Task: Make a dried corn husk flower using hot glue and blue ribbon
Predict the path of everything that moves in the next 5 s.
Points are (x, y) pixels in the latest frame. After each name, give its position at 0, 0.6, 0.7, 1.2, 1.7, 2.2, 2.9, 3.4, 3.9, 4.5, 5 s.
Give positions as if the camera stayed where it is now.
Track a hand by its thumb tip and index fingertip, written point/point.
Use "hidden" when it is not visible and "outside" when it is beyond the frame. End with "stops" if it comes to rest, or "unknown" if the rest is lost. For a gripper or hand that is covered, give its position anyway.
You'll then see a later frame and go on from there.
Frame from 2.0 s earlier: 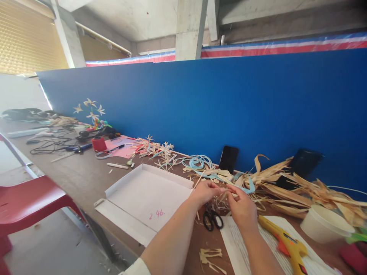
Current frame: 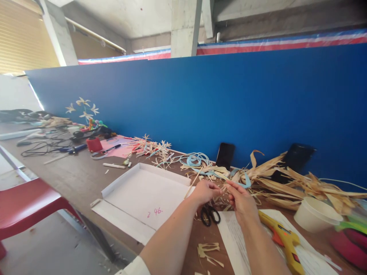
small corn husk strip: (223, 187) (223, 186) (223, 186) (224, 190) (224, 190) (221, 189) (235, 185) (241, 186) (241, 185) (239, 187) (236, 186)
left hand: (224, 192)/(221, 193) (221, 190)/(219, 193) (221, 191)/(219, 193) (222, 194)/(220, 196) (221, 193)/(220, 195) (219, 186)/(217, 188) (209, 195)/(207, 194) (208, 182)/(210, 183) (205, 193)/(208, 193) (201, 181)/(203, 183) (206, 179)/(208, 179)
right hand: (226, 185)/(227, 180) (227, 183)/(226, 182) (226, 183)/(225, 185) (225, 184)/(227, 191) (226, 184)/(226, 188) (225, 185)/(226, 186) (236, 183)/(237, 185) (244, 182)/(244, 185) (242, 183)/(244, 185) (241, 183)/(243, 185) (238, 182)/(239, 184)

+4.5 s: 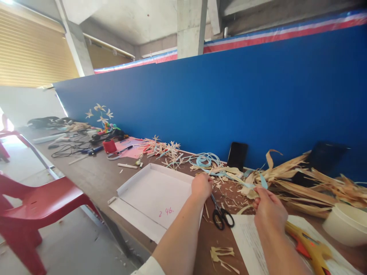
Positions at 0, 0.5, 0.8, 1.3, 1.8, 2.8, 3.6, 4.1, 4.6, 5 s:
left hand: (211, 182)/(213, 184) (217, 180)/(219, 180) (213, 182)/(217, 184) (215, 195)/(217, 195) unknown

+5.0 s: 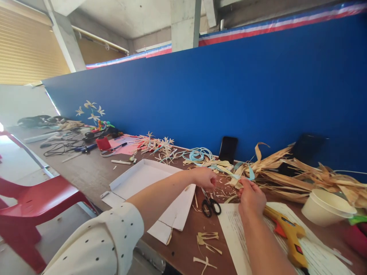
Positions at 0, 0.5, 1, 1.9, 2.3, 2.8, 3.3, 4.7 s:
small corn husk strip: (239, 180) (240, 180) (241, 181) (239, 181) (240, 181) (238, 177) (231, 179) (226, 179)
left hand: (213, 189)/(214, 187) (213, 192)/(214, 194) (214, 194)/(211, 193) (221, 199)/(223, 200) (220, 183)/(219, 182) (227, 173)/(225, 175) (225, 179)/(229, 177) (222, 180)/(224, 181)
right hand: (242, 177)/(243, 179) (242, 176)/(243, 179) (244, 176)/(244, 180) (242, 177)/(242, 179) (243, 177)/(243, 179) (241, 176)/(241, 178) (235, 177)/(235, 178) (229, 177)/(230, 177)

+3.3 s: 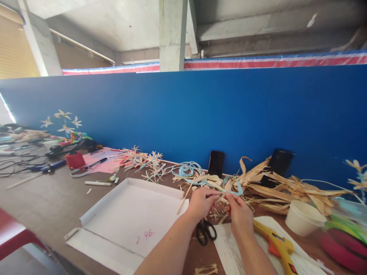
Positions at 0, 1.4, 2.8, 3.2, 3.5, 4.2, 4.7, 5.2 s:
left hand: (217, 197)/(220, 194) (214, 198)/(215, 198) (213, 191)/(214, 195) (217, 198)/(216, 197) (216, 197)/(217, 194) (217, 202)/(216, 203) stops

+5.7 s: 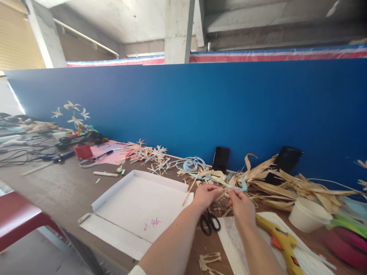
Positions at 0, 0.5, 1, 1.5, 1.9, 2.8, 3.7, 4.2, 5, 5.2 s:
left hand: (222, 189)/(221, 190) (222, 193)/(221, 194) (221, 194)/(222, 195) stops

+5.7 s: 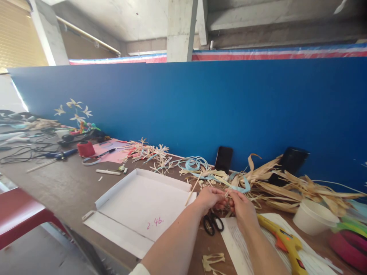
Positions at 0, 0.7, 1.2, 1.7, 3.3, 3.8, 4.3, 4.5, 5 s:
yellow hot glue gun: (286, 238) (286, 238) (286, 238) (286, 238) hidden (307, 216) (277, 199) (264, 202) (258, 201)
left hand: (227, 196)/(229, 197) (223, 194)/(224, 197) (225, 199)/(226, 201) (225, 199)/(227, 202) (226, 196)/(226, 201) (224, 194)/(226, 198) (221, 191)/(222, 194) stops

